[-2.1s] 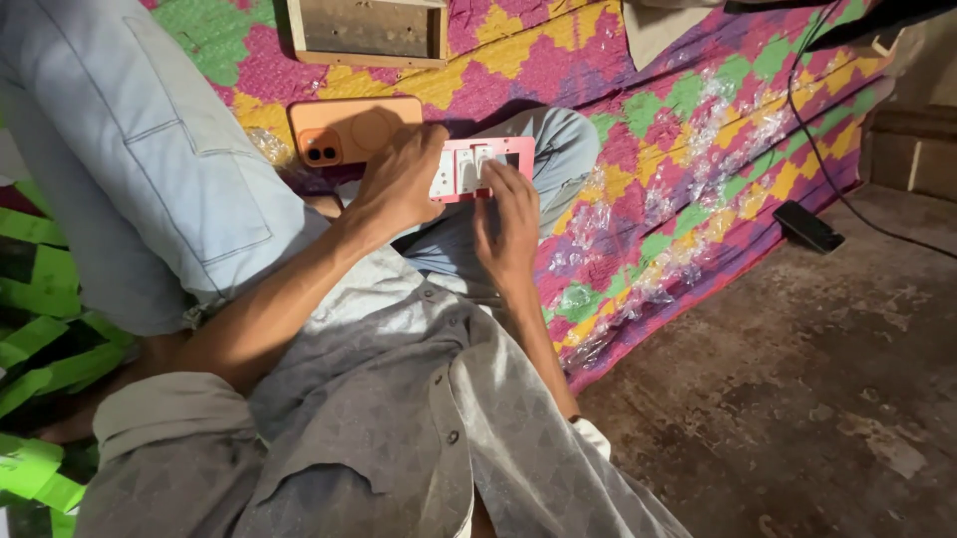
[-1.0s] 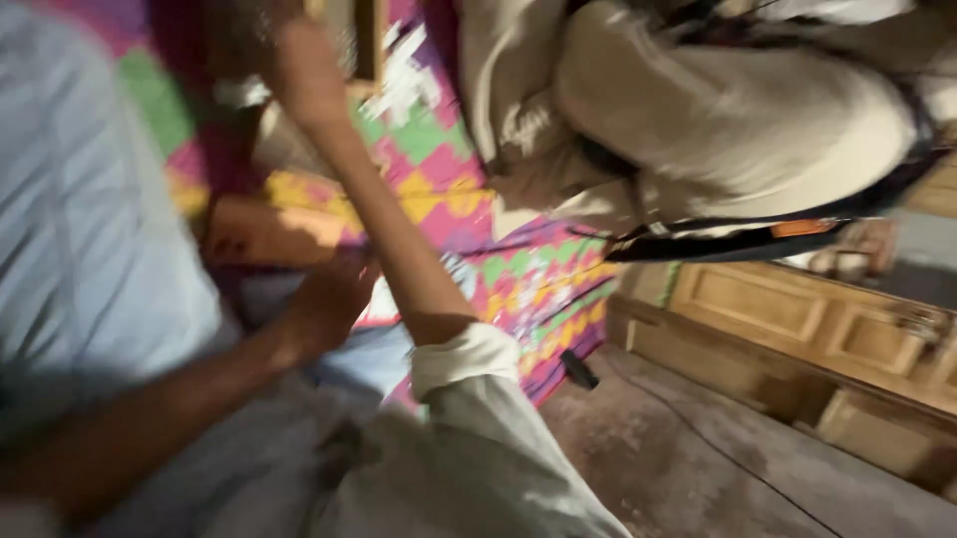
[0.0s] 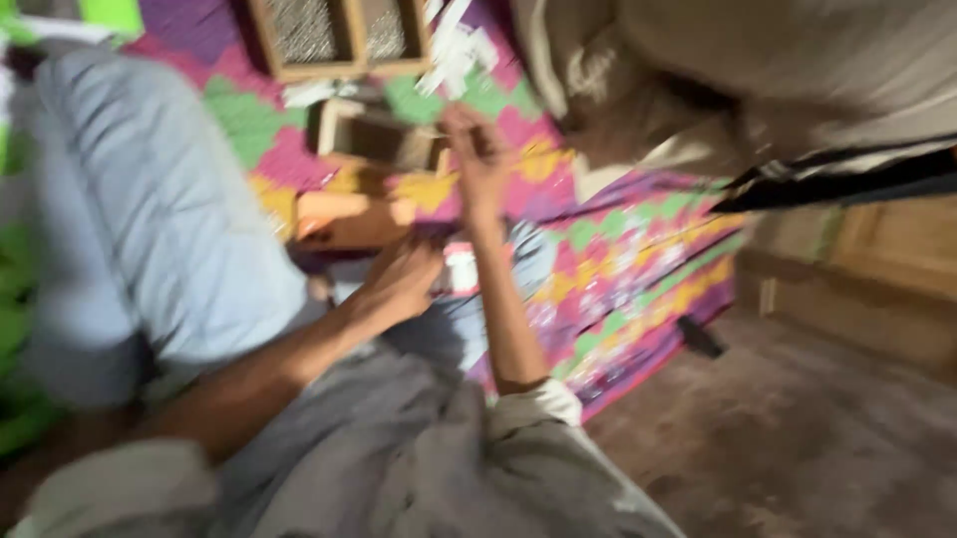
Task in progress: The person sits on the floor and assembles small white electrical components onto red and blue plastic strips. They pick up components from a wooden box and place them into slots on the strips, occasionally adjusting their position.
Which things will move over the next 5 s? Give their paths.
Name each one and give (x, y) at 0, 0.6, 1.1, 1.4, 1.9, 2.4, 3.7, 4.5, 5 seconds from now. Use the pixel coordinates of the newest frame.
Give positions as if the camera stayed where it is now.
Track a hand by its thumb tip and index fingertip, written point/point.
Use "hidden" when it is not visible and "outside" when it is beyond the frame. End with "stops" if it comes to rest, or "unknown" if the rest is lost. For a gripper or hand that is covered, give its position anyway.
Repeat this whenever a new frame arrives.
left hand: (419, 288)/(436, 251) (414, 293)/(424, 251) (417, 296)/(429, 251) (418, 297)/(435, 246) (420, 299)/(438, 237) (423, 293)/(439, 246) (408, 268)/(430, 241) (431, 282)/(459, 230) (449, 287)/(470, 240)
right hand: (450, 109)/(450, 92) (481, 276)/(481, 266) (475, 270)/(479, 262) (476, 267)/(479, 260) (476, 264)/(479, 258) (476, 263)/(479, 257) (465, 247)/(469, 237) (482, 234)/(484, 226) (500, 221)/(500, 213)

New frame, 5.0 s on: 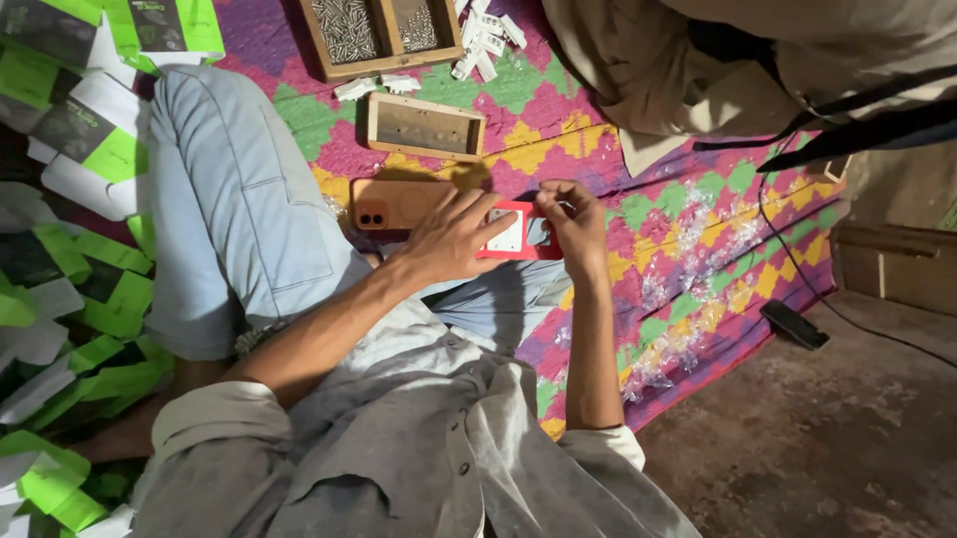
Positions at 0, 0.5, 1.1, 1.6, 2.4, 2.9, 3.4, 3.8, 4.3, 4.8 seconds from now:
red switch plate with white modules: (504, 230) (349, 84) (296, 65) (323, 58) (406, 101) (408, 120) (416, 156) (419, 162) (422, 163) (442, 167)
left hand: (498, 262)/(514, 213) (334, 94)/(363, 75) (266, 73)/(308, 52) (292, 69)/(334, 50) (383, 94)/(414, 101) (388, 93)/(419, 98) (398, 129)/(427, 128) (397, 139)/(422, 140) (401, 143)/(421, 143) (420, 150)/(450, 155)
right hand: (544, 195)/(544, 187) (497, 56)/(491, 51) (424, 17)/(415, 3) (410, 25)/(417, 7) (440, 94)/(434, 85) (429, 127)/(428, 116) (455, 169)/(461, 158) (456, 173)/(460, 163) (462, 172)/(467, 163) (472, 171)/(475, 164)

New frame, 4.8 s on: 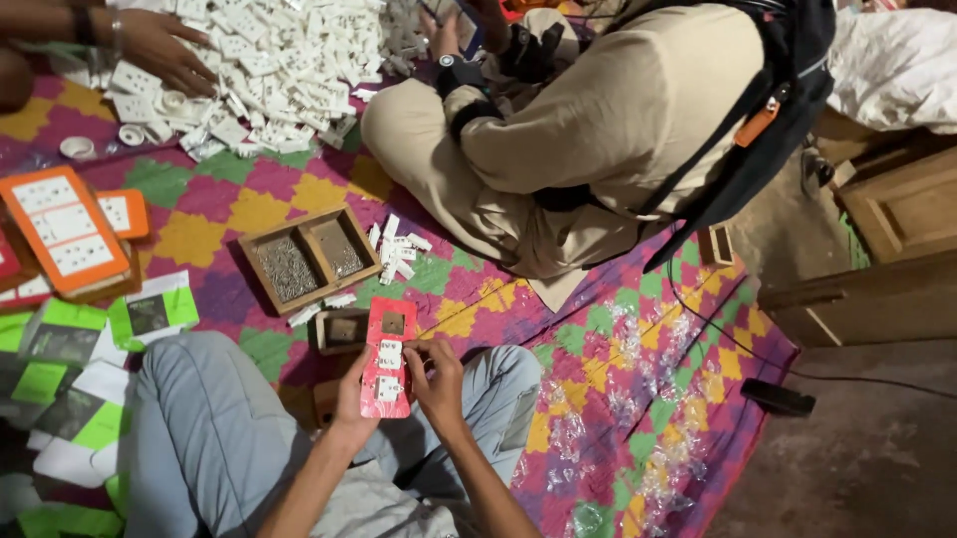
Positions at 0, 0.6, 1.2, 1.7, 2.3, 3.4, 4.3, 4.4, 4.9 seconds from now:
red switch plate with white modules: (389, 357) (396, 359) (405, 357) (395, 351) (392, 347) (420, 371) (414, 368) stops
left hand: (366, 349)/(394, 345) (375, 348)/(409, 353) (379, 353)/(409, 353) (362, 350)/(401, 343) (361, 347)/(398, 340) (427, 366)/(423, 353) (422, 354)/(418, 353) (424, 356)/(422, 355) (420, 357)/(412, 353)
right hand: (408, 352)/(410, 345) (412, 351)/(418, 351) (423, 350)/(428, 344) (414, 373)/(420, 352) (415, 368)/(418, 345) (444, 302)/(423, 305) (309, 281)/(302, 276) (305, 277)/(303, 275) (360, 252)/(368, 257)

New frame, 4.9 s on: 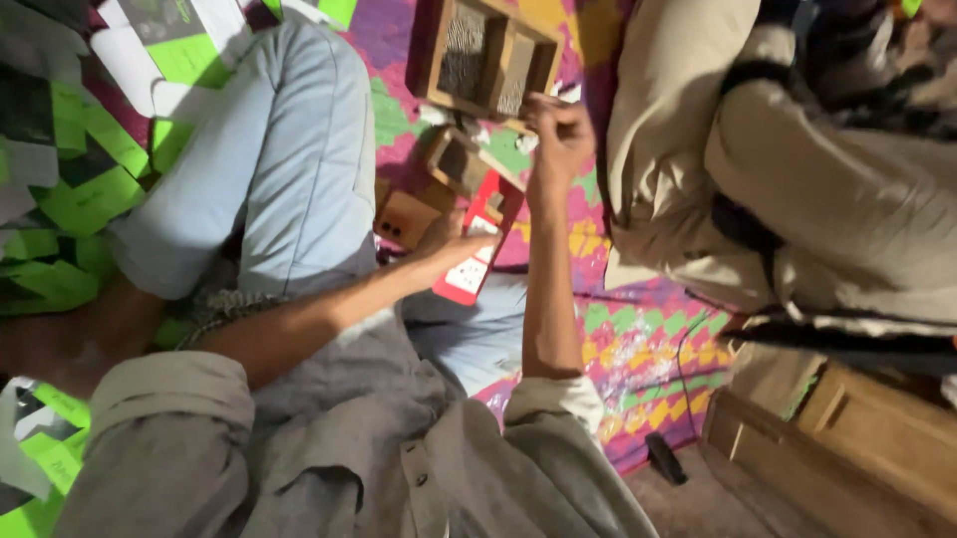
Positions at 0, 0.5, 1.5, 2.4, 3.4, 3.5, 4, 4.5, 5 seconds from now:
red switch plate with white modules: (478, 238) (476, 244) (483, 247) (510, 265) (518, 253) (516, 192) (433, 113) (459, 122) (474, 138)
left hand: (496, 241)/(485, 227) (491, 242)/(486, 240) (495, 251)/(487, 236) (469, 309)/(521, 248) (507, 291)/(501, 232) (500, 232)/(489, 191) (401, 102)/(451, 118) (427, 109)/(465, 114) (447, 125)/(479, 136)
right hand: (541, 104)/(544, 116) (530, 285)/(529, 275) (496, 259)/(502, 260) (536, 284)/(526, 278) (588, 209)/(569, 204) (573, 159)/(562, 153) (516, 72)/(517, 64) (517, 77)/(526, 74) (503, 175)/(503, 162)

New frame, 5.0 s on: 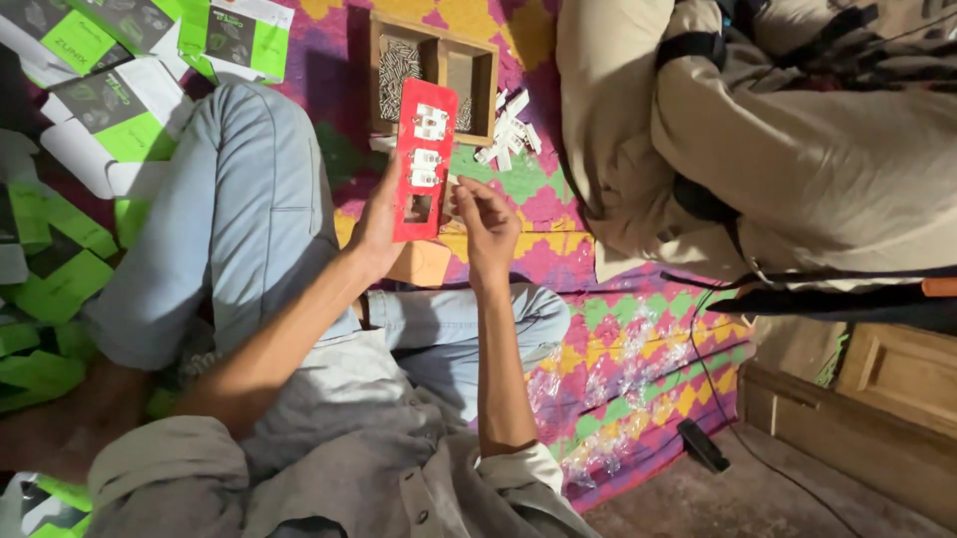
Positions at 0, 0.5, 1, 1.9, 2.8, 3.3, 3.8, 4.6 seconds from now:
right hand: (462, 192)/(459, 179) (449, 196)/(449, 181) (451, 193)/(452, 185) (449, 195)/(452, 192) (428, 220)/(439, 211) (429, 223)/(444, 201) stops

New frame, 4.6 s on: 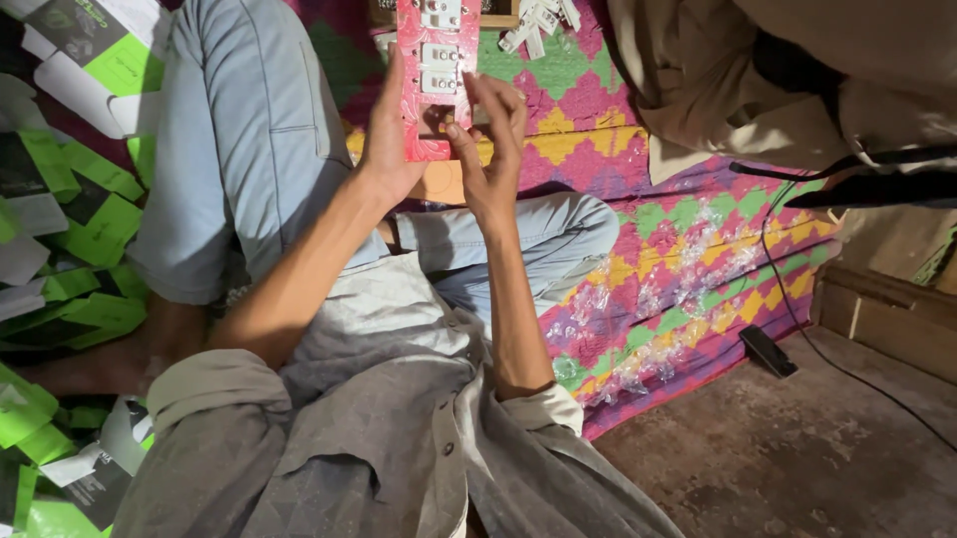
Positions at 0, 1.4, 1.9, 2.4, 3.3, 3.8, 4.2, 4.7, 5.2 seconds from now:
red switch plate with white modules: (438, 66) (439, 102) (453, 110) (512, 124) (484, 110) (489, 88) (522, 127) (508, 136) (497, 152)
left hand: (389, 50)/(450, 61) (416, 81)/(458, 87) (447, 111)/(465, 108) (502, 151)/(491, 133) (446, 96)/(474, 120) (457, 108)/(461, 98) (480, 122)/(479, 98) (495, 139)/(481, 122) (485, 125)/(465, 114)
right hand: (449, 128)/(471, 91) (426, 208)/(422, 196) (425, 205)/(428, 198) (511, 184)/(509, 149) (482, 153)/(498, 131) (496, 160)/(515, 134) (511, 171)/(526, 140) (507, 178)/(516, 147) (515, 184)/(531, 157)

